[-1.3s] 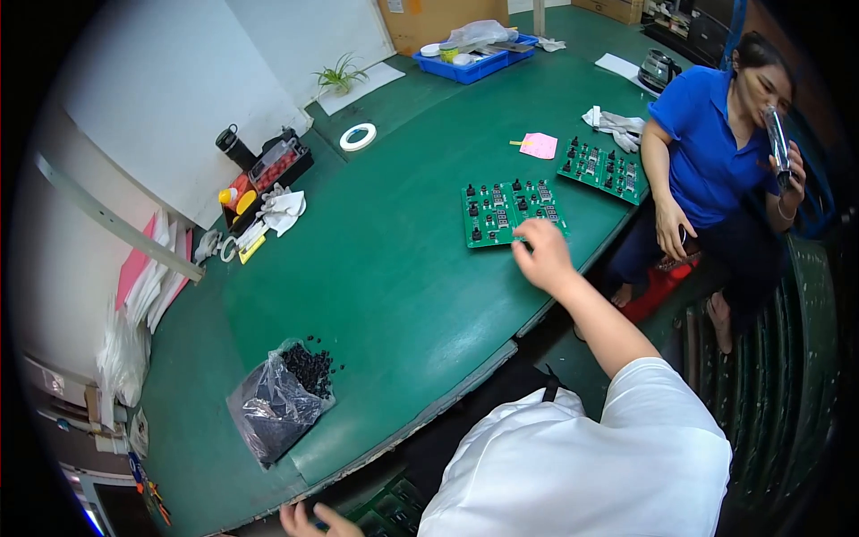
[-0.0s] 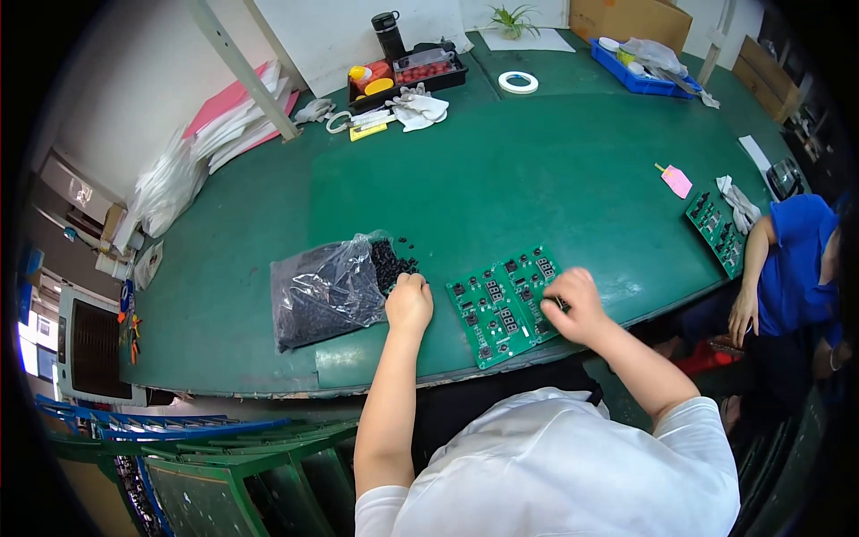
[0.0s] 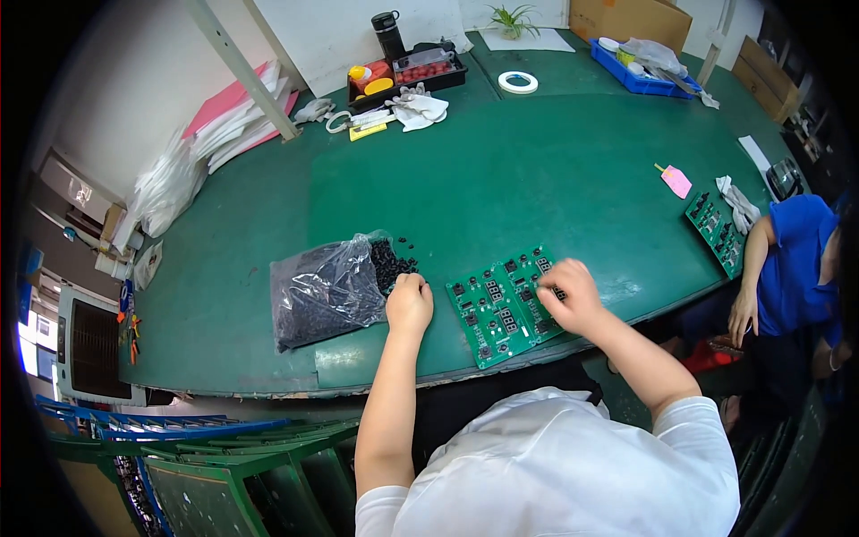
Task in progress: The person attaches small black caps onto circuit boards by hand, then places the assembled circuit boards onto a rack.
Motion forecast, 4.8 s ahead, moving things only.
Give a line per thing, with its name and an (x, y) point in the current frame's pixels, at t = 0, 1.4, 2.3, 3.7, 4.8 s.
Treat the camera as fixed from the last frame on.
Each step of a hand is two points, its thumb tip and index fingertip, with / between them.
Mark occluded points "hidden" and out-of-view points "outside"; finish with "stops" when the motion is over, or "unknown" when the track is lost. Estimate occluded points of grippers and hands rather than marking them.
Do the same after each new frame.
left hand: (424, 285)/(419, 285) (477, 288)/(471, 285) (408, 286)/(405, 282) (429, 280)/(429, 276) (475, 288)/(474, 284)
right hand: (538, 295)/(543, 289) (441, 264)/(438, 259) (497, 266)/(495, 267) (446, 255)/(449, 253) (502, 278)/(502, 277)

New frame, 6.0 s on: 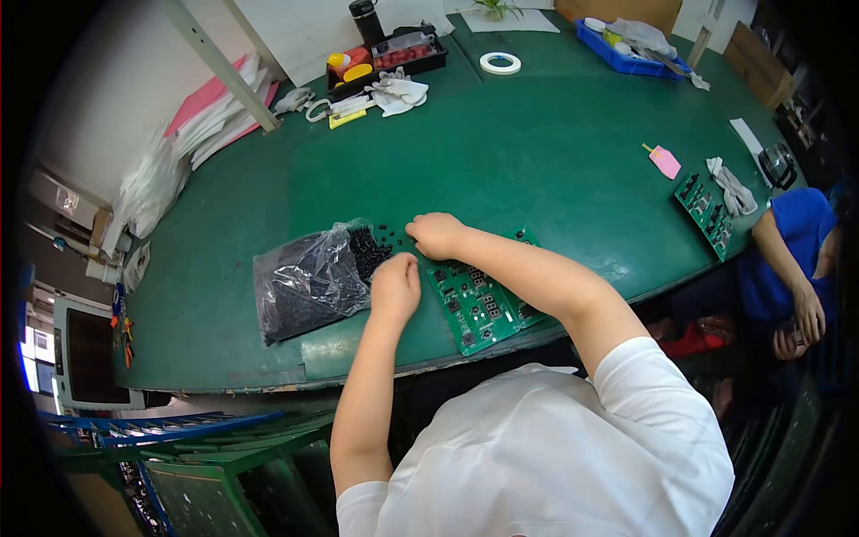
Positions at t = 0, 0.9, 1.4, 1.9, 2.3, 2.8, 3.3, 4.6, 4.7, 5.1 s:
left hand: (413, 268)/(413, 263) (463, 295)/(461, 296) (460, 295)/(457, 295) (462, 299)/(458, 299) (389, 258)/(388, 256) (389, 262)/(390, 258) (392, 271)/(390, 269) (475, 319)/(470, 319) stops
right hand: (418, 242)/(416, 238) (489, 273)/(488, 271) (487, 275)/(485, 275) (486, 276)/(487, 275) (488, 274)/(491, 276) (480, 267)/(482, 267) (402, 244)/(397, 240) (471, 293)/(473, 288) (472, 293)/(474, 288) (414, 273)/(414, 269)

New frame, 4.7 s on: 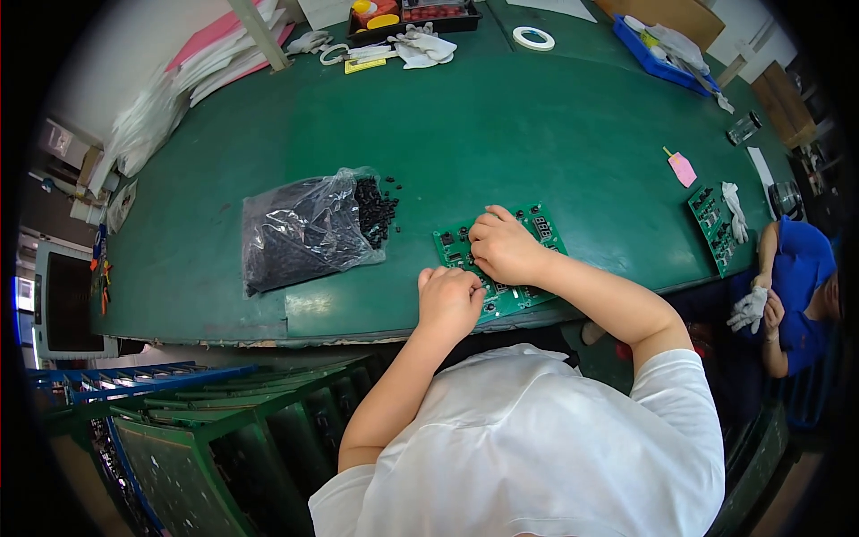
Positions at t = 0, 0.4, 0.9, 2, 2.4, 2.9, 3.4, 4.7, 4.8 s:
left hand: (479, 290)/(476, 289) (481, 288)/(473, 291) (478, 292)/(475, 298) (392, 203)/(387, 199) (410, 216)/(407, 213) (484, 289)/(484, 283) (481, 288)/(481, 287) (412, 225)/(407, 231) (398, 208)/(393, 211)
right hand: (479, 262)/(482, 257) (420, 232)/(420, 228) (414, 215)/(416, 216) (499, 255)/(504, 252) (442, 205)/(444, 201) (397, 191)/(393, 187) (406, 186)/(402, 181) (499, 320)/(497, 317) (498, 319)/(496, 317)

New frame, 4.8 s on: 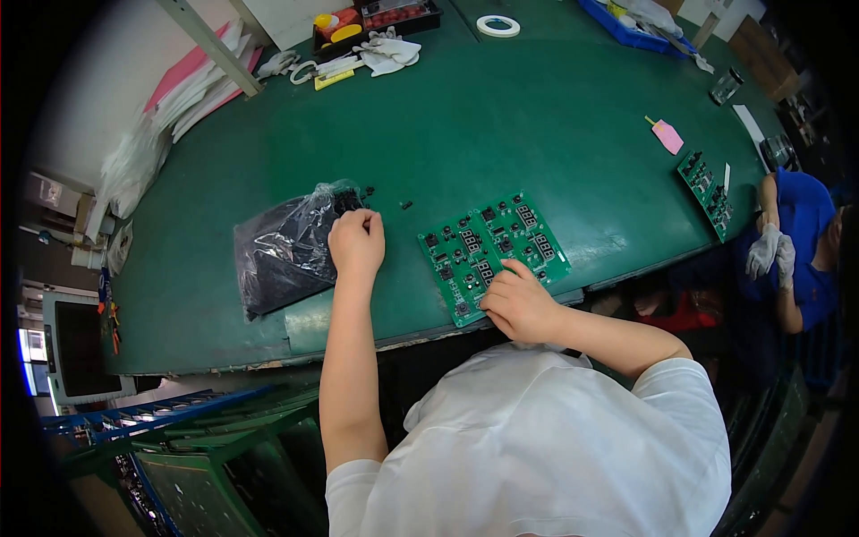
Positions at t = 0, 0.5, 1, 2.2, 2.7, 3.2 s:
small black cap: (405, 204) (406, 204) (473, 158) hidden hidden hidden
left hand: (381, 216)/(377, 219) (399, 218)/(395, 218) (450, 216)/(451, 212) (477, 197)/(474, 197) (391, 193)/(385, 193) (513, 235)/(511, 236)
right hand: (493, 314)/(491, 312) (417, 213)/(408, 204) (465, 166)/(460, 165) (508, 211)/(510, 210) (513, 203)/(513, 201) (529, 194)/(528, 195)

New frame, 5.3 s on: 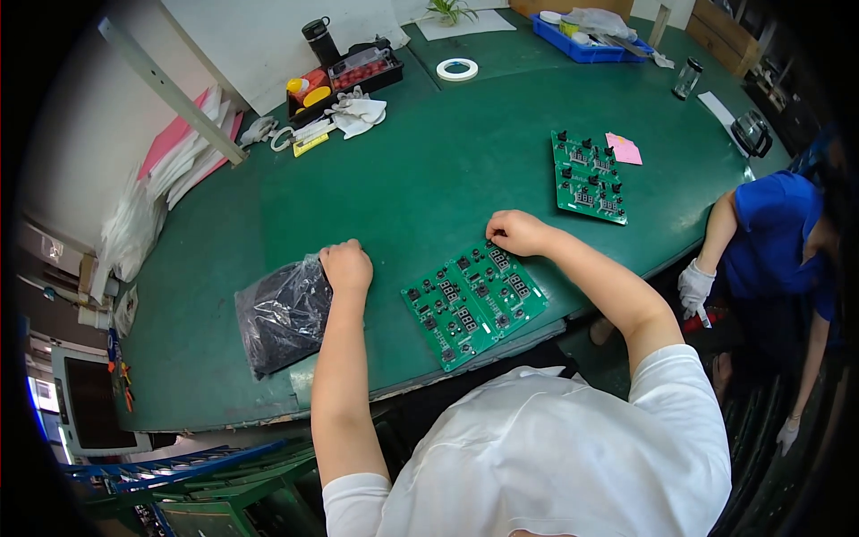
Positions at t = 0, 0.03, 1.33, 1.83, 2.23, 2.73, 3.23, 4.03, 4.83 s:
left hand: (355, 250)/(355, 254) (358, 250)/(357, 253) (500, 248)/(499, 250) (520, 265)/(506, 250) (532, 279)/(523, 251) (355, 255)/(352, 255) (359, 243)/(356, 244) (492, 273)/(488, 270) (499, 277)/(497, 272)
right hand: (494, 238)/(491, 238) (494, 238)/(491, 238) (503, 220)/(499, 221) (426, 205)/(423, 206) (387, 236)/(383, 236) (386, 241)/(384, 242) (510, 245)/(507, 244) (504, 260)/(504, 257) (397, 253)/(396, 246)

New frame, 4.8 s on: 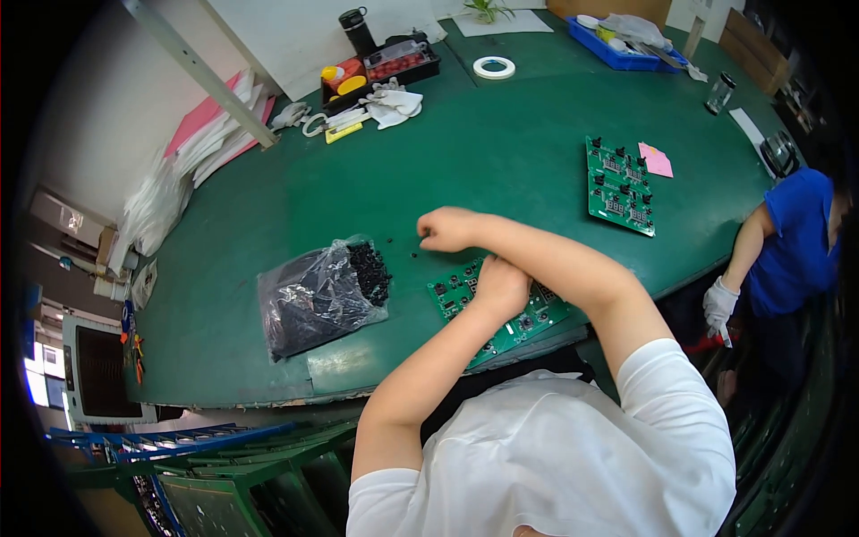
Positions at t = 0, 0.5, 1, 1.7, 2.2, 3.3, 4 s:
left hand: (529, 278)/(528, 272) (395, 238)/(391, 229) (409, 237)/(409, 234) (531, 299)/(530, 298) (531, 299)/(528, 300) (518, 305)/(535, 290) (365, 243)/(368, 239)
right hand: (430, 244)/(430, 238) (471, 226)/(469, 222) (543, 270)/(544, 269) (541, 267)/(543, 266) (543, 272)/(545, 269) (408, 265)/(409, 261) (544, 300)/(545, 295)

